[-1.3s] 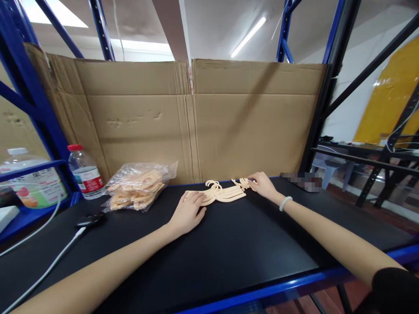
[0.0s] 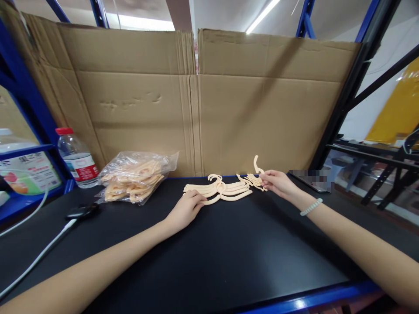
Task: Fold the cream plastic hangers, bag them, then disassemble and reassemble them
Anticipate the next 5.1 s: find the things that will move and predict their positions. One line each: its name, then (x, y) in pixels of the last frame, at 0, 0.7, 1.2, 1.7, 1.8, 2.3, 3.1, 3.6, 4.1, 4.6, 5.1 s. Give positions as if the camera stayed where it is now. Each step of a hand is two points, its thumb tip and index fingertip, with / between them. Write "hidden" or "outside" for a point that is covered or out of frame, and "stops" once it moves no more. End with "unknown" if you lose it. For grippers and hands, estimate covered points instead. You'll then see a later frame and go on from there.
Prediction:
cream plastic hanger body: (220, 196) (219, 195) (216, 191) (216, 192) (217, 193) (217, 189) (214, 183) (210, 185) (216, 212) stops
cream hanger end piece: (259, 168) (260, 180) (258, 184) (256, 187) (256, 187) (258, 184) (260, 178) (257, 186) (265, 207) stops
left hand: (202, 203)/(207, 204) (201, 202)/(205, 200) (201, 200)/(205, 199) (201, 200)/(205, 199) (201, 200)/(206, 199) (200, 199)/(205, 199) (201, 199)/(206, 195) (193, 201)/(200, 198) (191, 215)/(196, 219) (193, 210)/(193, 211) (190, 195)/(192, 192)
right hand: (256, 176)/(261, 178) (253, 190)/(254, 190) (252, 192)/(255, 195) (251, 194)/(255, 197) (250, 194)/(255, 196) (249, 194)/(256, 194) (251, 188)/(251, 184) (261, 190)/(259, 186) (266, 208)/(267, 208) (263, 204)/(264, 205) (265, 186)/(265, 186)

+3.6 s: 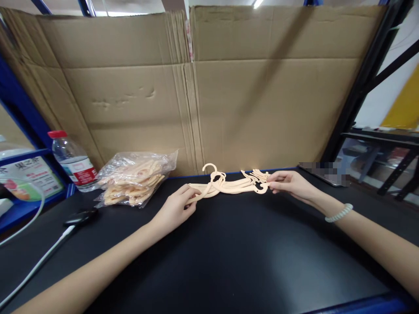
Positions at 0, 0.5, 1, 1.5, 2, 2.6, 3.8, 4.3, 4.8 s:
cream plastic hanger body: (211, 184) (220, 214) stops
cream hanger end piece: (265, 184) (275, 208) (273, 206) stops
left hand: (194, 202)/(202, 198) (193, 218)/(198, 222) (194, 213)/(195, 213) (191, 196)/(193, 192) (191, 196)/(193, 193) (192, 194)/(192, 194) (192, 193)/(197, 189) stops
right hand: (269, 186)/(267, 183) (275, 206)/(276, 206) (272, 203)/(273, 202) (273, 181)/(272, 182) (266, 185)/(268, 186) (272, 175)/(274, 179) (261, 189)/(263, 191) (260, 193)/(264, 193) (261, 189)/(266, 190)

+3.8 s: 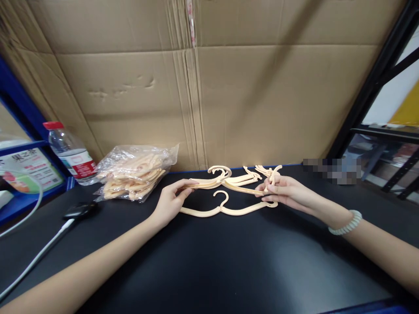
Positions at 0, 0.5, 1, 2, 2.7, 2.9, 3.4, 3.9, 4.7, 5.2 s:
cream plastic hanger body: (222, 182) (222, 183) (224, 181) (223, 170) (219, 207) (223, 215) (223, 211) stops
cream hanger end piece: (273, 177) (272, 179) (274, 176) (284, 169) (278, 192) (278, 205) stops
left hand: (193, 188)/(197, 185) (193, 188)/(197, 185) (193, 189)/(198, 184) (199, 194)/(202, 191) (184, 209)/(181, 217) (187, 216)/(186, 222) (189, 215)/(187, 221) (185, 214)/(186, 220) (183, 214)/(186, 215) (186, 213)/(190, 213)
right hand: (266, 186)/(267, 188) (264, 189)/(268, 190) (265, 186)/(270, 187) (268, 179)/(268, 178) (278, 187)/(277, 187) (279, 199)/(279, 199) (278, 201)/(279, 202) (278, 205)/(280, 204) (280, 210)/(272, 203) (280, 206)/(275, 202)

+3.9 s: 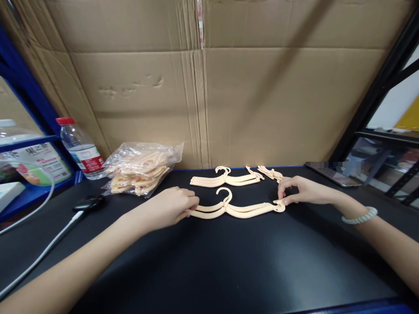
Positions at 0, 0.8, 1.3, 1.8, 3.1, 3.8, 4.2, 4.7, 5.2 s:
cream hanger end piece: hidden hidden hidden hidden hidden hidden hidden (266, 174) (275, 169)
left hand: (190, 210)/(190, 215) (187, 210)/(190, 211) (190, 209)/(194, 209) (190, 208)/(194, 209) (192, 208)/(196, 209) (193, 185)/(196, 184) (197, 189)/(200, 188) (197, 187)/(200, 187) (192, 182)/(199, 182)

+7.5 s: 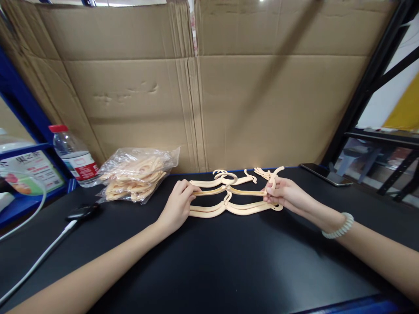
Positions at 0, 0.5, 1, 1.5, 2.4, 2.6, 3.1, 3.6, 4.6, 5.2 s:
cream plastic hanger body: (227, 188) (224, 176) (218, 185) (228, 215) (230, 214) (229, 213) (228, 211) (228, 210) (228, 214) (228, 214)
cream hanger end piece: (274, 179) (277, 176) (276, 182) (278, 190) (281, 204) (281, 202) (289, 201) (290, 200) (280, 207) (280, 207)
left hand: (193, 194)/(201, 195) (201, 199)/(205, 197) (187, 200)/(185, 205) (192, 222)/(190, 227) (197, 217)/(192, 223) (201, 216)/(197, 218) (213, 219)/(213, 214) (212, 214)/(208, 213) (190, 191)/(197, 186) (194, 191)/(197, 192)
right hand: (263, 191)/(270, 190) (265, 186)/(271, 185) (277, 179)/(273, 178) unknown

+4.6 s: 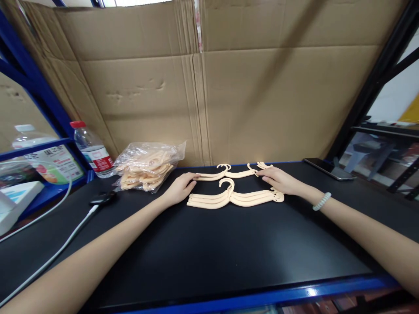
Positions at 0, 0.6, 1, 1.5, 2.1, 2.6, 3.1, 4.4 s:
cream plastic hanger body: (225, 175) (224, 177) (222, 173) (218, 155) (220, 161) (225, 169) stops
cream hanger end piece: hidden (255, 172) (257, 171) (262, 169) (263, 164) (278, 168) stops
left hand: (196, 182)/(201, 177) (199, 182)/(202, 183) (199, 178)/(199, 180) (196, 173)/(196, 174) (197, 178)/(196, 179) (199, 181)/(197, 182) (199, 182)/(197, 183) (204, 188)/(203, 188)
right hand: (263, 177)/(255, 176) (263, 179)/(256, 181) (263, 175)/(260, 176) (264, 178)/(263, 179) (265, 176)/(263, 173) (268, 173)/(269, 167) (266, 175)/(267, 178) (266, 172)/(266, 175)

